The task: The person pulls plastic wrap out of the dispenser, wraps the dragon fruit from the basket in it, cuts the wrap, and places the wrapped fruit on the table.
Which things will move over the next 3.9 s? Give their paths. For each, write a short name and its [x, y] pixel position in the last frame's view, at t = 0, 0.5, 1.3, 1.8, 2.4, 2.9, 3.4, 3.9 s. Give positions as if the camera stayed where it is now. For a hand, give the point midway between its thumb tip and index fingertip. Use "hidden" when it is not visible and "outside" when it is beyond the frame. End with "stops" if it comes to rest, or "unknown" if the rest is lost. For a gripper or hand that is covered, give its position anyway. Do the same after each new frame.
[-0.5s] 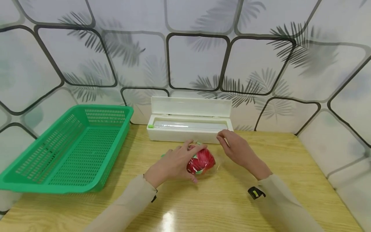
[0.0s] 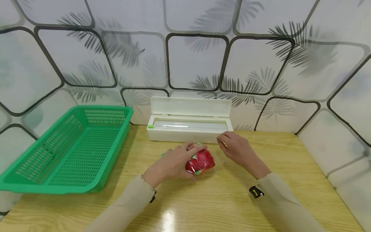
left hand: [202, 163] [202, 161] [198, 154] [196, 151] [197, 151] [178, 157] [170, 161] [169, 158]
right hand: [218, 142] [214, 149] [213, 154] [210, 158] [212, 161] [215, 162] [217, 160] [215, 158]

